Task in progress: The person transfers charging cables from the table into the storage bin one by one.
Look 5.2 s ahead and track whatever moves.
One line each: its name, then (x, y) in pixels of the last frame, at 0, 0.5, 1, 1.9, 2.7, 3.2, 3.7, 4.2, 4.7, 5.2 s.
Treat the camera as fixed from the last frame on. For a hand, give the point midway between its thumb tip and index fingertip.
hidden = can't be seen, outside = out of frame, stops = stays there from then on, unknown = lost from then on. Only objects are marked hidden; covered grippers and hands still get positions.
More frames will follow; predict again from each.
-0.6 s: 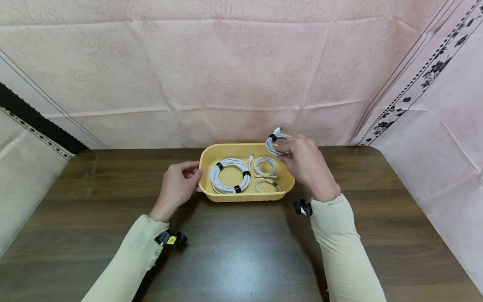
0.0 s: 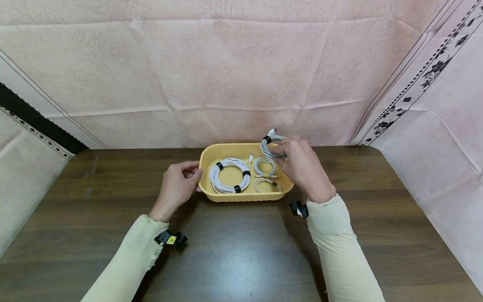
small coiled white cable with black strap: (273, 146) (270, 148) (266, 149) (259, 152) (250, 157) (247, 157) (243, 159) (238, 161) (233, 166) (232, 170)
right hand: (272, 154) (268, 156) (263, 158) (256, 162) (248, 166) (245, 168) (241, 171) (237, 172) (232, 176) (230, 179)

